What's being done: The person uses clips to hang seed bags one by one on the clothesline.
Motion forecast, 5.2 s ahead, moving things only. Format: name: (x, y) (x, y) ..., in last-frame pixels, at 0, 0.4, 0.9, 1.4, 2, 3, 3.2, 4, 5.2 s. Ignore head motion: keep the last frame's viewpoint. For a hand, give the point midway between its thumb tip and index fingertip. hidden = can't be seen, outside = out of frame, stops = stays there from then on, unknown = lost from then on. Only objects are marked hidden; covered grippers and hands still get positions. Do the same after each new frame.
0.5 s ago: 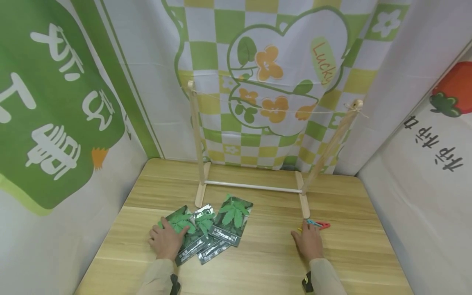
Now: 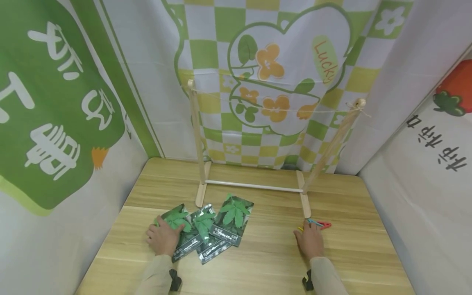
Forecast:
green seed bag: (180, 230) (179, 229) (180, 228) (179, 227) (176, 228) (178, 232) (177, 232) (177, 225) (182, 216)
yellow clip: (300, 229) (300, 229) (300, 229) (302, 227) (302, 227) (304, 226) (304, 226) (301, 221) (301, 212)
left hand: (166, 219) (165, 216) (168, 218) (169, 218) (160, 217) (161, 218) (159, 218) (157, 214) (164, 205)
right hand: (292, 225) (293, 226) (293, 227) (292, 227) (292, 226) (293, 224) (293, 224) (291, 219) (289, 209)

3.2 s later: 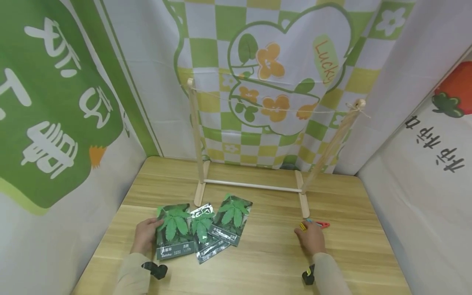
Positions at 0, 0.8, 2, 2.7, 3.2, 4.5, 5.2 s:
green seed bag: (176, 231) (175, 225) (180, 216) (177, 207) (178, 203) (182, 196) (180, 189)
yellow clip: (302, 226) (300, 221) (300, 212) (304, 200) (306, 194) (303, 180) (301, 175)
left hand: (158, 217) (156, 213) (163, 204) (158, 195) (158, 190) (161, 183) (159, 176)
right hand: (291, 223) (289, 219) (288, 208) (293, 198) (295, 192) (292, 179) (291, 174)

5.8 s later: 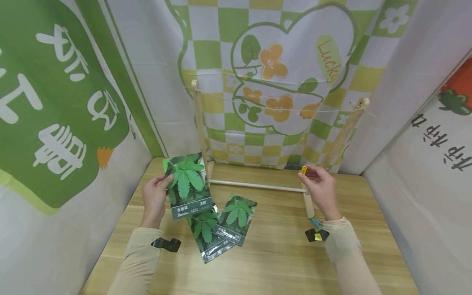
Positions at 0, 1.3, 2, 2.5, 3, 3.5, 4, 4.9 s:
green seed bag: (188, 185) (193, 173) (199, 160) (203, 155) (209, 148) (215, 143) (220, 138) (222, 134)
yellow clip: (304, 170) (288, 145) (279, 129) (270, 120) (258, 105) (249, 95) (235, 96) (228, 103)
left hand: (167, 174) (173, 160) (179, 149) (184, 144) (190, 137) (195, 132) (200, 127) (203, 123)
right hand: (293, 170) (278, 146) (269, 130) (262, 120) (252, 106) (244, 93) (230, 92) (222, 95)

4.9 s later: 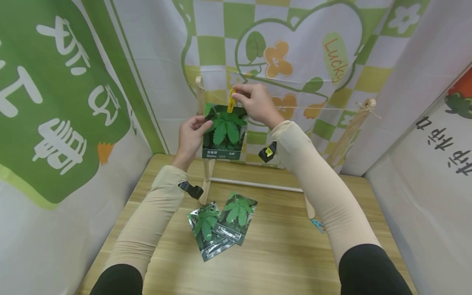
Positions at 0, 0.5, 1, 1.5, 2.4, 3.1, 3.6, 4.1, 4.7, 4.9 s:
left hand: (206, 121) (205, 121) (205, 119) (202, 117) (201, 131) (202, 145) (201, 152) unknown
right hand: (226, 93) (225, 95) (228, 98) (231, 104) (249, 125) (264, 141) (271, 150) (275, 157) (281, 163) (284, 165)

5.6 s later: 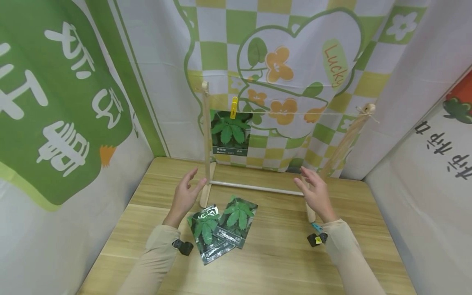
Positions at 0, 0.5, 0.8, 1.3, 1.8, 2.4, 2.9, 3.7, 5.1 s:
green seed bag: (209, 234) (209, 234) (209, 234) (209, 234) (209, 234) (209, 234) (209, 234) (209, 234) (199, 237)
left hand: (196, 173) (195, 175) (195, 176) (195, 180) (195, 185) (194, 192) (193, 200) (194, 209) (188, 213)
right hand: (290, 172) (296, 176) (299, 178) (307, 184) (313, 191) (316, 197) (316, 204) (317, 218) (318, 229)

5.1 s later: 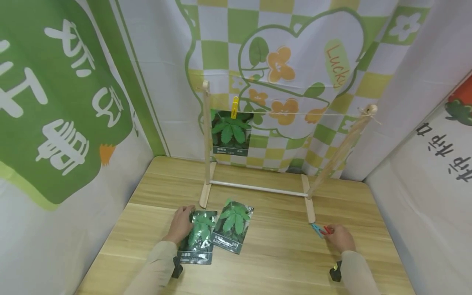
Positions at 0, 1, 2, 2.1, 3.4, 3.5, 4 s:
green seed bag: (198, 237) (197, 238) (195, 238) (194, 238) (192, 230) (192, 229) (195, 226)
red clip: (329, 230) (328, 228) (328, 228) (329, 228) (330, 215) (330, 214) (329, 210)
left hand: (188, 213) (193, 216) (184, 214) (183, 214) (178, 206) (179, 205) (180, 201)
right hand: (317, 230) (315, 228) (315, 227) (315, 227) (316, 211) (316, 210) (314, 206)

